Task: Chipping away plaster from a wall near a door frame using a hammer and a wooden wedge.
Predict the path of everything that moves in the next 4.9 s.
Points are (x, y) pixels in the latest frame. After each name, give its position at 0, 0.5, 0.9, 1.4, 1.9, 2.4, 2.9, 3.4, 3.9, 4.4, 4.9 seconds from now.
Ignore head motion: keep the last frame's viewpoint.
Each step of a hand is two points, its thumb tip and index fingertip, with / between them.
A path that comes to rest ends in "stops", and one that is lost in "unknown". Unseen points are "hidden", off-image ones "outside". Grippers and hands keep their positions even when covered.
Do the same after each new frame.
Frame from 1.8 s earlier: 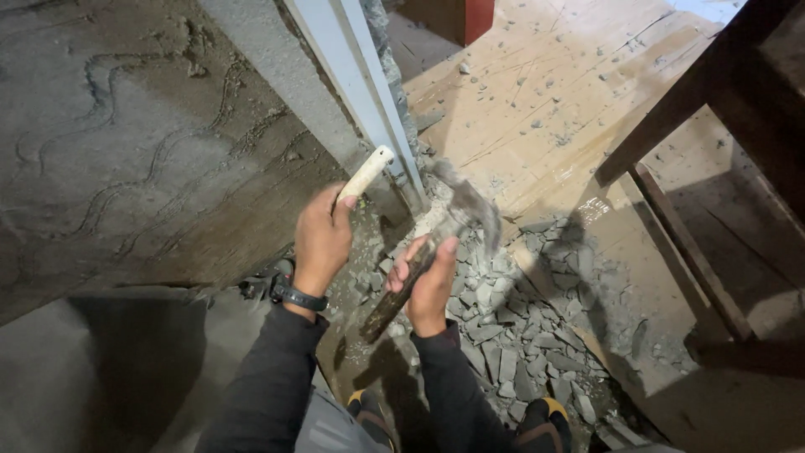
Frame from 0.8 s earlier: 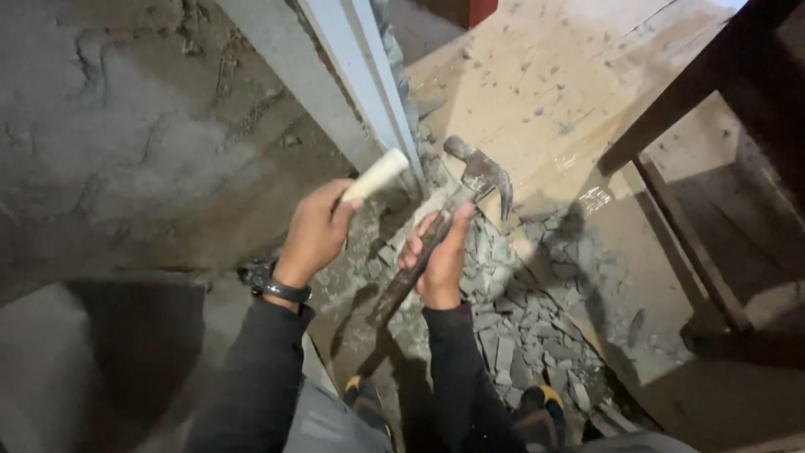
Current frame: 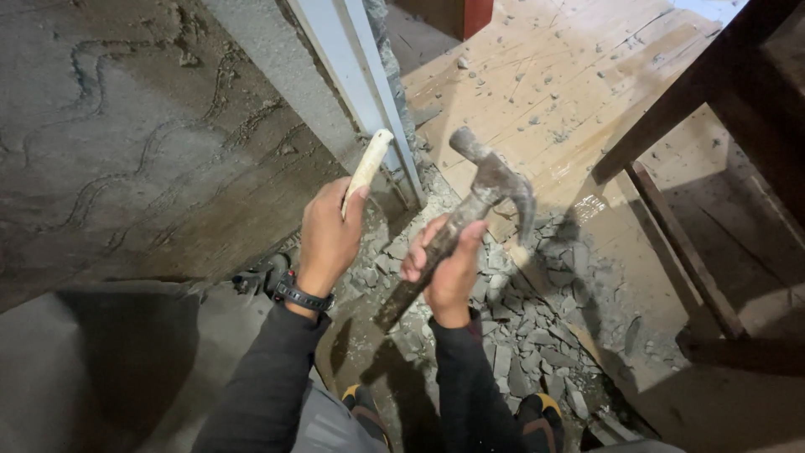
claw hammer with dark wooden handle: (462, 223) (414, 204) (431, 225) (403, 148) (413, 166) (464, 237) (430, 178) (417, 174) (423, 170) (443, 234) (455, 291)
scraper with pale wooden handle: (365, 167) (361, 162) (371, 187) (355, 162) (355, 169) (377, 208) (350, 161) (365, 174) (352, 163) (395, 282) (406, 330)
left hand: (361, 189)/(360, 183) (355, 185)/(358, 179) (353, 211)/(364, 211) (338, 176)/(360, 196) (344, 175)/(360, 205) (359, 223)/(361, 231) (332, 181)/(350, 190) (349, 187)/(364, 208) (327, 183)/(342, 203) (388, 285)/(358, 299) (392, 344)/(378, 334)
right hand: (489, 223)/(428, 239) (432, 188)/(399, 231) (414, 215)/(422, 231) (402, 180)/(412, 170) (413, 200)/(442, 184) (442, 245)/(460, 256) (430, 201)/(448, 225) (415, 200)/(443, 200) (425, 192)/(441, 212) (428, 257)/(438, 252) (437, 296)/(442, 301)

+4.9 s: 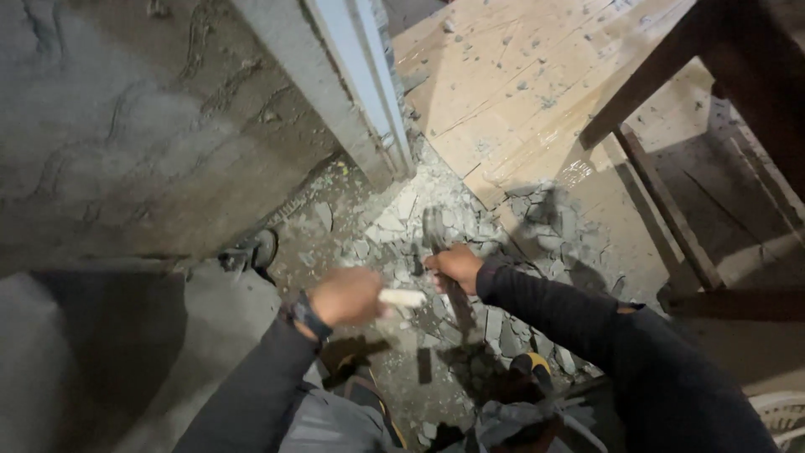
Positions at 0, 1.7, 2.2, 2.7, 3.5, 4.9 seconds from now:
claw hammer with dark wooden handle: (443, 258) (422, 210) (376, 251) (440, 238) (467, 236) (467, 238)
scraper with pale wooden handle: (395, 298) hidden (415, 382) (394, 235) (420, 180) (411, 187)
right hand: (425, 264)/(430, 269) (412, 226)/(408, 232) (368, 275)/(368, 276) (422, 257)/(423, 254) (443, 252)/(443, 255) (446, 247)/(446, 251)

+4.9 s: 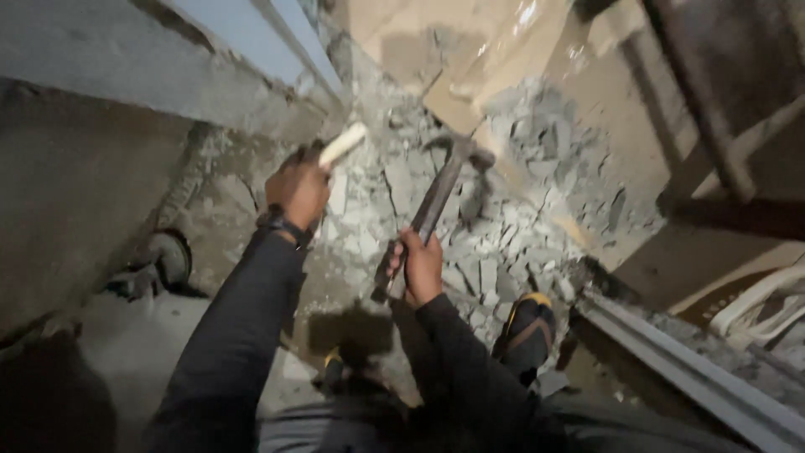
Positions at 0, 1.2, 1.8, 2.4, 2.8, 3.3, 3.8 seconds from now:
claw hammer with dark wooden handle: (431, 209) (319, 257) (309, 256) (315, 269) (340, 282) (269, 241) (330, 236)
scraper with pale wooden handle: (338, 147) (145, 196) (149, 170) (139, 158) (151, 174) (149, 179) (92, 158)
left hand: (324, 168)/(315, 154) (120, 261)/(118, 251) (122, 237)/(125, 223) (114, 237)/(121, 240) (114, 241)/(125, 239) (120, 228)/(134, 240) (93, 213)/(153, 252)
right hand: (406, 228)/(407, 232) (311, 250)/(297, 287) (334, 260)/(277, 306) (339, 304)/(254, 309) (323, 285)/(261, 308) (256, 253)/(246, 314) (349, 230)/(307, 276)

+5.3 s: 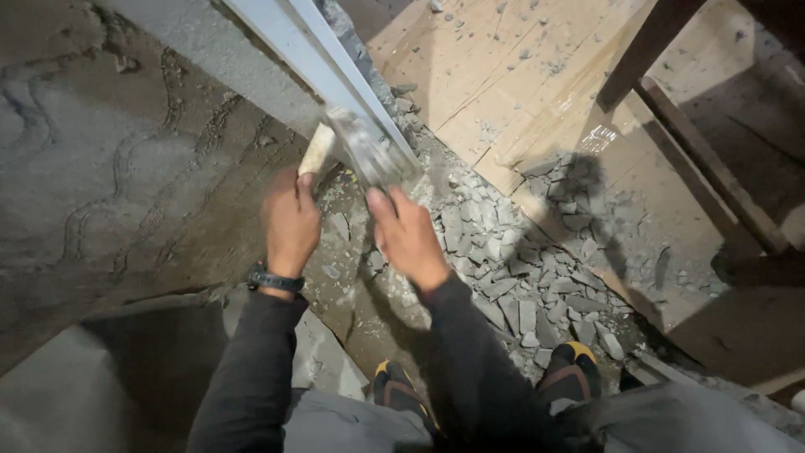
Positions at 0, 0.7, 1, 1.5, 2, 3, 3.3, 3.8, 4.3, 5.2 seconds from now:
claw hammer with dark wooden handle: (377, 174) (416, 202) (382, 181) (431, 214) (441, 206) (424, 86) (359, 11) (362, 27) (382, 27) outside
scraper with pale wooden handle: (314, 155) (308, 145) (311, 157) (371, 218) (391, 228) (395, 253) (396, 253) (370, 266) stops
left hand: (305, 182)/(309, 178) (297, 179)/(311, 190) (300, 181)/(309, 185) (351, 232)/(345, 236) (373, 247)/(375, 256) (379, 273)/(370, 271) (374, 270)/(376, 260) (347, 285)/(353, 280) (356, 290)/(355, 279) (358, 288)/(362, 279)
right hand: (376, 196)/(377, 243) (426, 193)/(404, 242) (377, 209)/(381, 253) (410, 203)/(415, 217) (412, 204)/(418, 194) (390, 85)/(398, 71) outside outside (394, 19)/outside outside

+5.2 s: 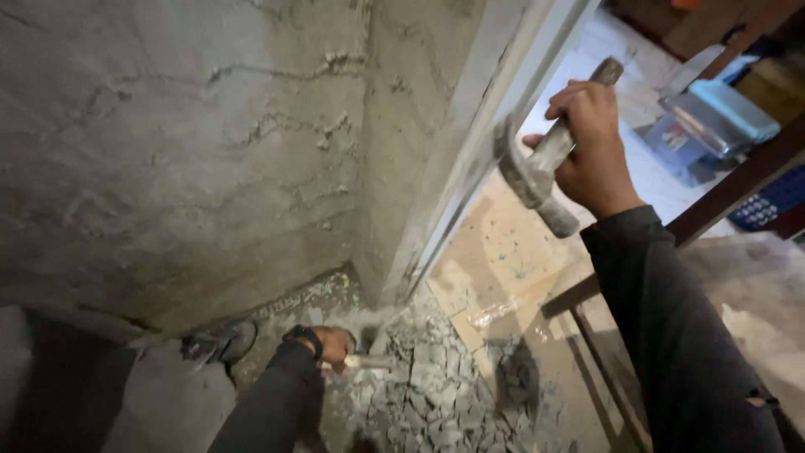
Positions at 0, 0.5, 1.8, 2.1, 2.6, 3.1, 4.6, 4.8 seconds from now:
claw hammer with dark wooden handle: (555, 146) (613, 3) (610, 21) (573, 190) (437, 357) (446, 339) (479, 328) (504, 314)
scraper with pale wooden handle: (362, 361) (368, 358) (374, 364) (393, 309) (420, 265) (423, 269) (410, 254) (412, 252)
left hand: (339, 374)/(343, 367) (343, 369)/(343, 360) (345, 366)/(353, 365) (378, 323)/(380, 309) (403, 282)/(396, 276) (406, 283)/(396, 290) (399, 265)/(401, 275) (400, 262)/(402, 275)
right hand: (523, 139)/(550, 121) (596, 6)/outside (618, 36)/(629, 9) (542, 215)/(562, 193) (426, 344)/(429, 350) (464, 343)/(431, 349) (469, 318)/(466, 330) (505, 314)/(486, 331)

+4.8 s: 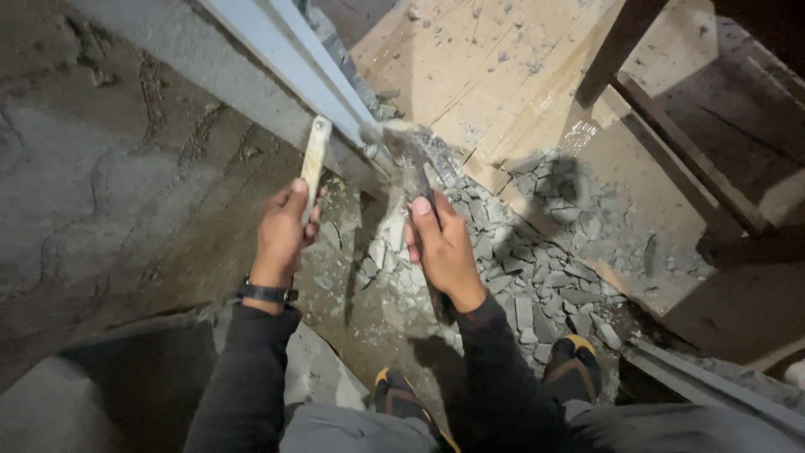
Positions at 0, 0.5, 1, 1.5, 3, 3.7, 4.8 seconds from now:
claw hammer with dark wooden handle: (420, 195) (356, 194) (433, 200) (414, 240) (419, 241) (464, 252) (418, 223)
scraper with pale wooden handle: (312, 161) (332, 151) (317, 160) (339, 179) (346, 172) (344, 168) (382, 209)
left hand: (300, 183)/(318, 193) (330, 203)/(343, 213) (314, 192)/(320, 192) (326, 202)/(321, 190) (335, 200)/(325, 188) (329, 198)/(323, 190) (360, 205)/(381, 218)
right hand: (418, 197)/(407, 227) (360, 209)/(371, 226) (422, 201)/(420, 205) (401, 227)/(401, 247) (441, 241)/(398, 250) (455, 250)/(409, 244) (438, 208)/(403, 237)

